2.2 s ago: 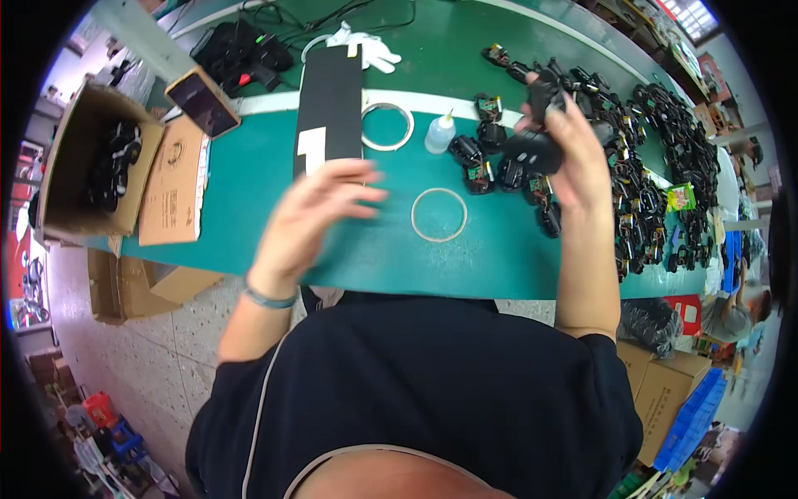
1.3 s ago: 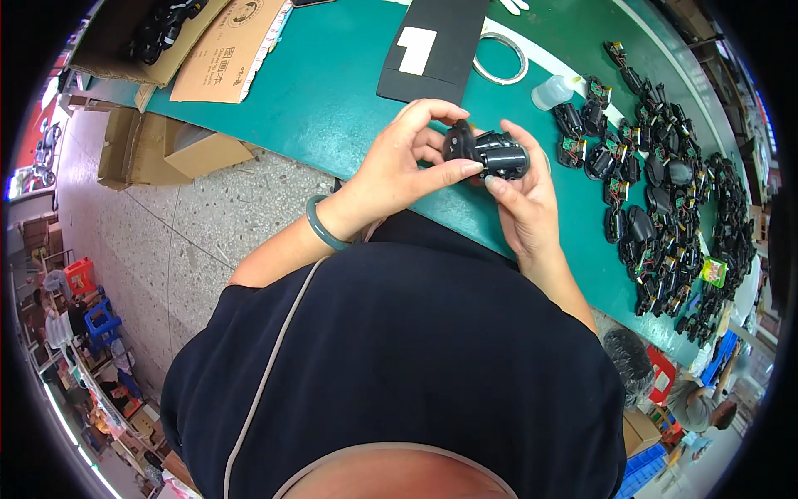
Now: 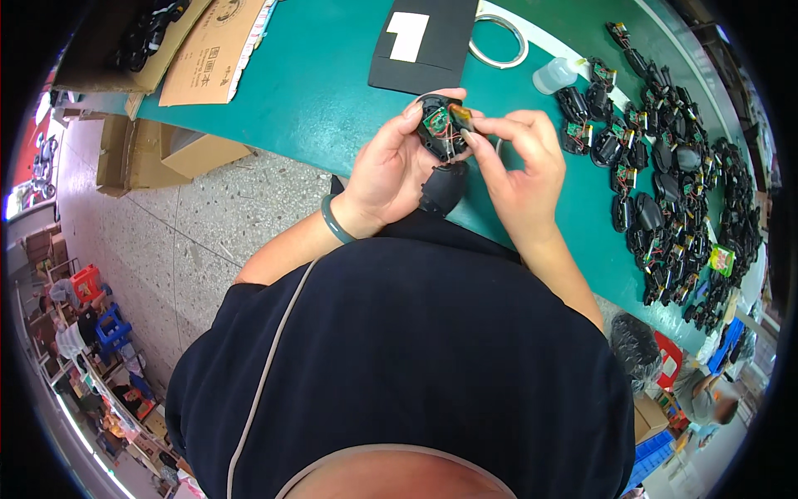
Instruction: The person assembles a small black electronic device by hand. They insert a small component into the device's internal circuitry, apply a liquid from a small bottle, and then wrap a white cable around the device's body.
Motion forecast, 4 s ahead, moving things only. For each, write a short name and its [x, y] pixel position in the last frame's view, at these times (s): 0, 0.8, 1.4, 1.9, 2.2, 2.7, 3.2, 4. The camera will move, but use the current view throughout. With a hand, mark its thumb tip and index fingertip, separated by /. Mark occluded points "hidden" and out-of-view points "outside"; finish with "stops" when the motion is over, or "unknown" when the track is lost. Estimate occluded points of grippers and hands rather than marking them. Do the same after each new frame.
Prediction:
small silver battery with yellow tape: [461, 117] [435, 123] [419, 104] [422, 110] [418, 105] [416, 101] [414, 86] [429, 110]
small black adhesive foam pad: hidden hidden hidden hidden [399, 53] [411, 42] [471, 47] [443, 113]
left hand: [413, 104]/[458, 94] [433, 129]/[433, 118] [423, 108]/[417, 97] [423, 117]/[416, 108] [417, 110]/[410, 102] [416, 105]/[407, 99] [413, 94]/[409, 87] [422, 119]/[424, 94]
right hand: [476, 139]/[484, 124] [454, 131]/[451, 105] [443, 63]/[436, 46] [411, 55]/[407, 41] [396, 55]/[402, 48] [407, 45]/[413, 26] [472, 49]/[475, 48] [453, 120]/[464, 117]

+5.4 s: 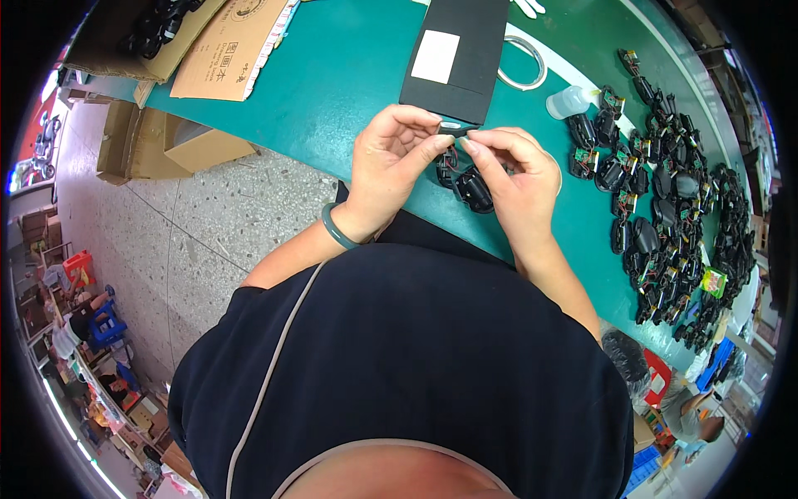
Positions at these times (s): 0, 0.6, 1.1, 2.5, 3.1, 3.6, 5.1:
black two-piece electronic device: [466, 182] [466, 182] [466, 182] [464, 167] stops
small silver battery with yellow tape: [453, 127] [466, 148] [464, 140] [478, 142] [473, 145] [467, 145] [459, 155]
small black adhesive foam pad: [456, 132] [460, 150] hidden hidden hidden hidden hidden
left hand: [442, 140]/[436, 120] [448, 152]/[456, 140] [452, 150]/[460, 118] [451, 161]/[463, 126] [454, 149]/[464, 129] [455, 152]/[458, 130] [459, 169]/[458, 143]
right hand: [470, 146]/[473, 136] [471, 164]/[469, 149] [470, 142]/[471, 138] [484, 155]/[488, 141] [483, 155]/[486, 145] [478, 157]/[483, 148] [470, 164]/[476, 159]

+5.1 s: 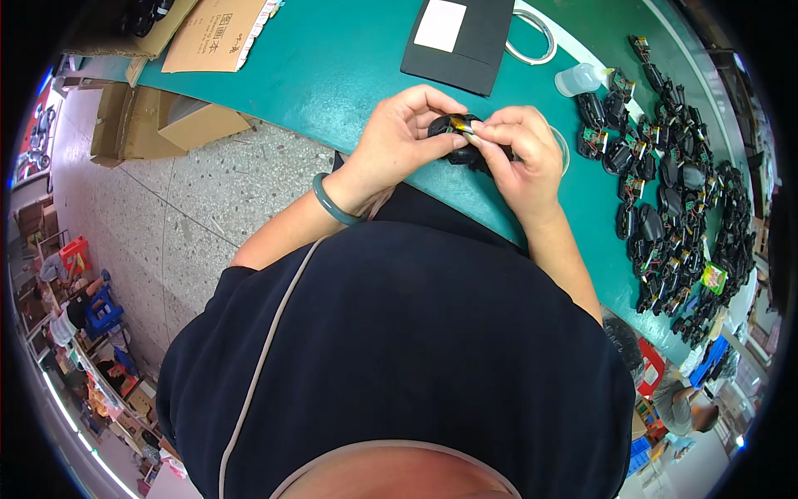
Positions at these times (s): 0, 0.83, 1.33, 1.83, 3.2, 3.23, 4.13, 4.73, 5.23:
black two-piece electronic device: [466, 141] [468, 135] [464, 141] [448, 132] [465, 117] [466, 117] [461, 133] stops
small silver battery with yellow tape: [464, 126] [450, 117] [459, 122] [446, 111] [457, 94] [459, 95] [481, 116] [486, 120] [488, 116]
left hand: [463, 141]/[462, 114] [459, 119]/[471, 105] [458, 111]/[472, 104] [456, 111]/[459, 103] [447, 91]/[454, 67] [449, 93]/[454, 67] [434, 80]/[480, 91] [453, 89]/[486, 93] [454, 92]/[485, 98]
right hand: [475, 137]/[481, 130] [461, 149]/[472, 112] [463, 133]/[475, 122] [455, 128]/[466, 125] [482, 153]/[496, 120] [484, 150]/[499, 119] [566, 92]/[611, 81] [519, 119]/[531, 95] [471, 135]/[478, 118]

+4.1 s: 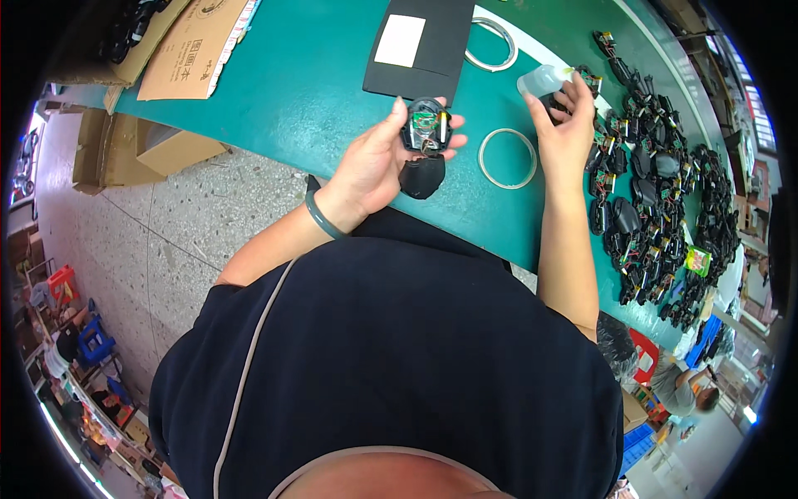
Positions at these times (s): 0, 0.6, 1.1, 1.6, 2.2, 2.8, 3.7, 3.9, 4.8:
translucent squeeze bottle with yellow nozzle: [541, 82] [541, 82] [541, 82] [541, 82] [495, 113] [487, 104] [491, 106] [472, 116] [464, 116]
left hand: [395, 96]/[442, 102] [413, 104]/[448, 104] [415, 106]/[447, 110] [429, 121]/[443, 114] [434, 130]/[452, 118] [435, 134]/[451, 122] [396, 86]/[450, 115] [383, 80]/[452, 114] [387, 80]/[452, 108]
right hand: [529, 95]/[575, 79] [480, 127]/[491, 103] [434, 147]/[441, 130] [539, 106]/[584, 94] [490, 126]/[503, 91] [502, 112]/[495, 91] [500, 115]/[496, 93] [488, 120]/[479, 100] [481, 119]/[469, 101]

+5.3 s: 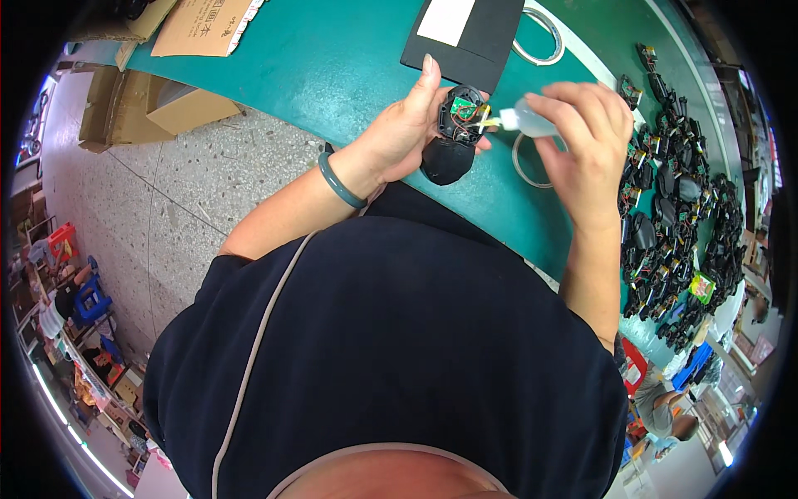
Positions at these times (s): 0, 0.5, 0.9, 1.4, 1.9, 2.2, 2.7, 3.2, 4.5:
black two-piece electronic device: [455, 135] [457, 132] [455, 132] [454, 132] [454, 132] [452, 127] [447, 93] [465, 96] [500, 116]
small silver battery with yellow tape: [484, 119] [483, 116] [483, 117] [482, 115] [483, 116] [476, 106] [464, 57] [477, 55] hidden
translucent squeeze bottle with yellow nozzle: [534, 119] [540, 138] [548, 138] [549, 130] [574, 127] [585, 94] [573, 101] stops
left hand: [429, 57]/[487, 99] [431, 59]/[484, 97] [437, 66]/[485, 99] [441, 70]/[484, 100] [442, 69]/[485, 101] [435, 64]/[480, 91] [400, 32]/[468, 45] [413, 35]/[484, 48] [465, 58]/[487, 44]
right hand: [543, 125]/[537, 102] [541, 140]/[540, 125] [548, 141]/[548, 124] [552, 135]/[549, 117] [564, 125]/[579, 108] [564, 88]/[596, 86] [562, 123]/[617, 111] [455, 159]/[460, 128] [491, 155]/[532, 102]

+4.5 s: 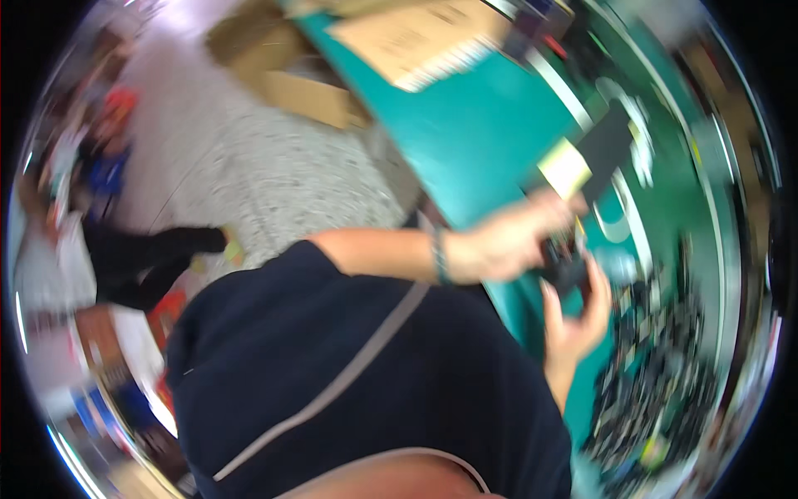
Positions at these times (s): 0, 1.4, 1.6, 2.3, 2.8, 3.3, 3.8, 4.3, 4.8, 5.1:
black two-piece electronic device: [564, 258] [567, 263] [566, 264] [552, 272] [557, 275] [551, 272] [558, 282] stops
small silver battery with yellow tape: hidden [573, 243] [571, 249] hidden hidden [547, 258] hidden hidden hidden hidden
left hand: [564, 209]/[579, 203] [561, 239]/[580, 216] [560, 231]/[578, 224] [558, 225]/[569, 246] [533, 290]/[571, 235] [548, 238]/[567, 225] [532, 287]/[579, 249] [537, 291]/[574, 249] [540, 303]/[572, 249] [542, 300]/[570, 247]
right hand: [543, 283]/[589, 257] [547, 291]/[598, 258] [545, 292]/[596, 258] [542, 308]/[580, 261] [547, 314]/[587, 272] [536, 315]/[574, 277] [546, 314]/[583, 274] [549, 311]/[585, 270] stops

